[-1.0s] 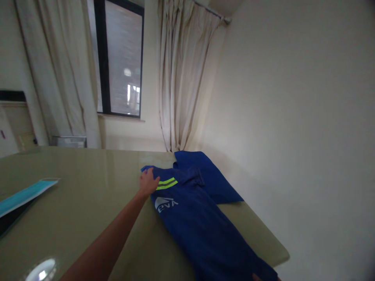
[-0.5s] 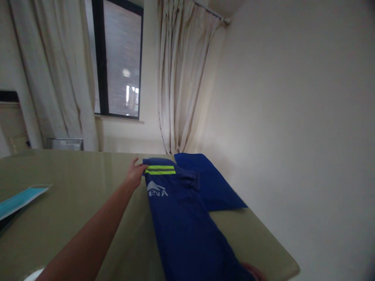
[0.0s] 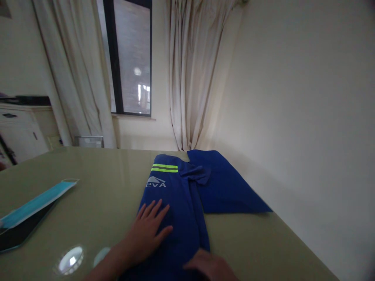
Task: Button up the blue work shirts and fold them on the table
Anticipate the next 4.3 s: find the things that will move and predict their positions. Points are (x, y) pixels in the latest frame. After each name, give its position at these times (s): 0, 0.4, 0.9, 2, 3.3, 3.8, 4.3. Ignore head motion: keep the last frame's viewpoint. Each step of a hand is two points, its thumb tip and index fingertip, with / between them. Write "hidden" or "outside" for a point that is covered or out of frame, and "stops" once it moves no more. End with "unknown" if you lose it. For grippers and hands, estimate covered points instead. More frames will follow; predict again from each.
blue work shirt with neon stripes: (173, 217) (168, 216) (166, 197) (169, 200) hidden (170, 209) (169, 205)
left hand: (167, 225)/(168, 204) (171, 229)/(176, 208) (185, 240)/(196, 215) (177, 224)/(183, 212) unknown
right hand: (187, 268)/(184, 253) (179, 187)/(185, 182) (177, 174)/(179, 168) (195, 154)/(194, 153) unknown

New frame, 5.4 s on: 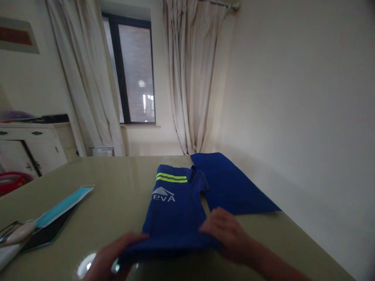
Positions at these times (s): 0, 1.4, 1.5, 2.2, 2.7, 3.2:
blue work shirt with neon stripes: (176, 216) (176, 221) (176, 220) (173, 223) (177, 218) (179, 213)
left hand: (140, 249)/(145, 234) (155, 207)/(151, 206) (156, 206)/(153, 200) (160, 202)/(162, 194) (163, 210)/(164, 189) (146, 203)/(145, 201)
right hand: (204, 238)/(195, 233) (192, 208)/(196, 199) (192, 206)/(197, 201) (171, 200)/(174, 195) (171, 198)/(170, 198) (188, 170)/(186, 172)

